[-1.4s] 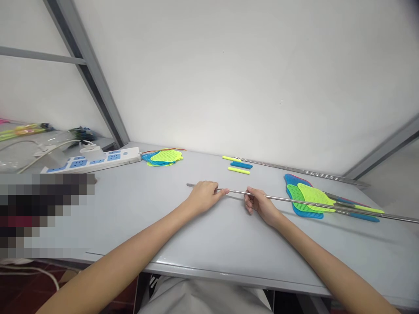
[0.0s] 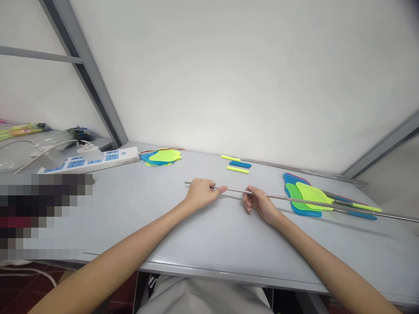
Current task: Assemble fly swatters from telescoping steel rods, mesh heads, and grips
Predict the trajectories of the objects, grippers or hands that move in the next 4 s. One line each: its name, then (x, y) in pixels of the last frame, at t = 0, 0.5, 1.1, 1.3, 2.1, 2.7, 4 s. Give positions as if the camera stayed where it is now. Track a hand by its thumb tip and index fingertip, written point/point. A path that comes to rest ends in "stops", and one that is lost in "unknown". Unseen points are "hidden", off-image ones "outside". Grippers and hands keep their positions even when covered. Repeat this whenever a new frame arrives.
left hand: (226, 187)/(209, 196) (226, 189)/(209, 196) (227, 190)/(207, 194) (227, 189)/(209, 196) (227, 189)/(211, 199) (227, 189)/(213, 200) (227, 190)/(217, 201)

